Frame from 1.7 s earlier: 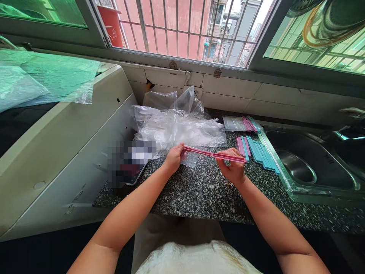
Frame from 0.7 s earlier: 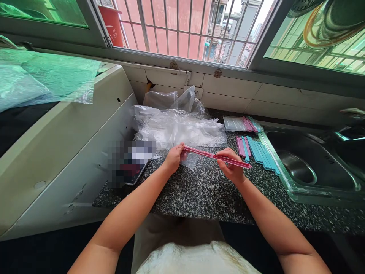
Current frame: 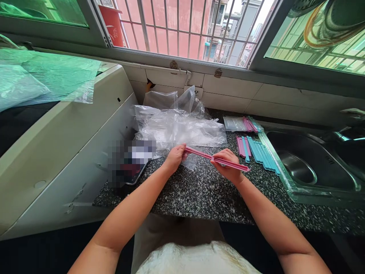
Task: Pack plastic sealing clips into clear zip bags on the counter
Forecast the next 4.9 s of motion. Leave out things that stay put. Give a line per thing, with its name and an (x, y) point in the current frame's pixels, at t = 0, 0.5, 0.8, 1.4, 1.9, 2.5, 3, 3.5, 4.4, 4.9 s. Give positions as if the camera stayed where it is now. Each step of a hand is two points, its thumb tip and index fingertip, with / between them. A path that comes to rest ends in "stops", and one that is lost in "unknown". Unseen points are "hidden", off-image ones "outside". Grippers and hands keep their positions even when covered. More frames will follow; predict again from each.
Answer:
pink sealing clip: (212, 158) (212, 157) (218, 155) (214, 157) (212, 158) (209, 159) (208, 158) (208, 158) (201, 154) (198, 153)
small clear zip bag: (193, 160) (194, 160) (196, 160) (200, 164) (198, 163) stops
left hand: (189, 141)/(188, 152) (191, 151)/(190, 151) (194, 153)/(193, 154) (198, 155)/(196, 156) (197, 154)/(197, 155) (196, 151)/(194, 154) (195, 150)/(193, 153) (193, 150)/(191, 153) (194, 151)/(193, 154) (197, 152)/(195, 154)

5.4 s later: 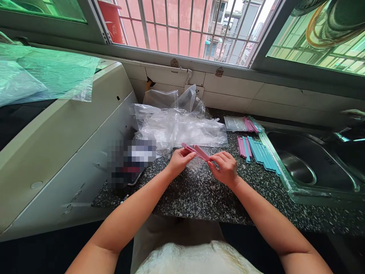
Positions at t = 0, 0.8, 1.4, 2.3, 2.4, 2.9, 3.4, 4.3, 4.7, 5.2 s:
pink sealing clip: (198, 153) (198, 153) (198, 153) (198, 153) (198, 153) (196, 154) (200, 161) stops
right hand: (208, 161)/(208, 160) (208, 161)/(208, 160) (207, 161)/(208, 161) (206, 161)/(208, 162) (206, 161)/(208, 162) (203, 164)/(207, 163) (202, 166)/(203, 168) stops

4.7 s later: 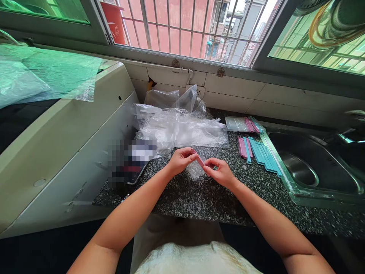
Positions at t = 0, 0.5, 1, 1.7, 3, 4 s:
pink sealing clip: (200, 161) (200, 161) (200, 160) (199, 156) (227, 139) (245, 121)
small clear zip bag: (195, 169) (195, 169) (195, 168) (194, 163) (221, 146) (235, 123)
left hand: (200, 155)/(195, 159) (199, 154)/(194, 160) (199, 154)/(195, 160) (197, 151)/(194, 156) (227, 134)/(224, 140) (238, 124)/(238, 125)
right hand: (203, 166)/(204, 169) (203, 166)/(205, 169) (203, 165)/(204, 168) (205, 164)/(205, 161) (233, 148)/(234, 149) (247, 128)/(247, 128)

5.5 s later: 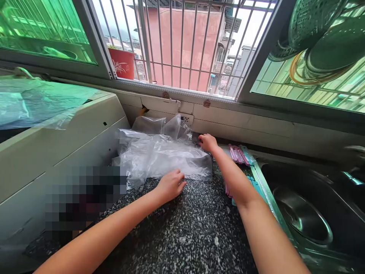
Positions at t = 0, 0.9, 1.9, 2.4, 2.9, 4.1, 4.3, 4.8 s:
small clear zip bag: (195, 141) (205, 134) (178, 189) (179, 186) (180, 187) (182, 188) stops
left hand: (184, 182)/(182, 183) (171, 184)/(171, 185) (172, 186)/(174, 188) (170, 187)/(170, 191) (169, 188)/(170, 190) (171, 186)/(172, 188) (171, 187)/(173, 189) (172, 189)/(173, 191)
right hand: (200, 143)/(199, 139) (209, 138)/(209, 135) (181, 191)/(183, 184) (186, 189)/(189, 177) (189, 187)/(191, 191) (189, 187)/(190, 188) (190, 187)/(191, 190) (192, 185)/(194, 189)

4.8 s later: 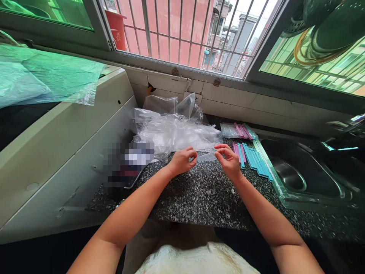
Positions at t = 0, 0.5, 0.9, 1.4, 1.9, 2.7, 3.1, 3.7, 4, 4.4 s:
left hand: (194, 158)/(196, 160) (195, 156)/(195, 158) (194, 152)/(192, 154) (199, 157)/(196, 158) (197, 155)/(194, 157) (198, 155)/(196, 151) (195, 153)/(195, 154) (194, 151)/(194, 154) (195, 152)/(195, 155) (196, 154)/(195, 157)

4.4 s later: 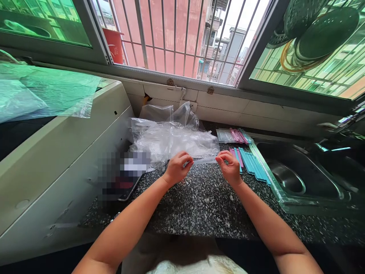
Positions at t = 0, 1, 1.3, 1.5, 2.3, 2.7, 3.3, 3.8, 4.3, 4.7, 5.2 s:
small clear zip bag: (204, 160) (203, 162) (202, 162) (202, 162) (203, 164) (202, 166) (203, 166) (203, 167) (202, 170) (202, 174) (202, 175)
left hand: (192, 161)/(192, 164) (192, 161)/(191, 165) (192, 162)/(191, 165) (192, 161)/(191, 164) (192, 162)/(190, 164) (192, 163)/(193, 161) (194, 163)/(192, 168) (195, 166)/(192, 171) (197, 167)/(194, 172) (199, 170)/(194, 176) (199, 173)/(197, 170)
right hand: (216, 157)/(218, 163) (214, 159)/(216, 162) (213, 159)/(216, 159) (214, 160)/(214, 158) (216, 159)/(216, 161) (212, 162)/(214, 165) (214, 159)/(216, 163) (215, 159)/(216, 163) (210, 162)/(212, 166) (211, 161)/(213, 165) (209, 164)/(210, 167)

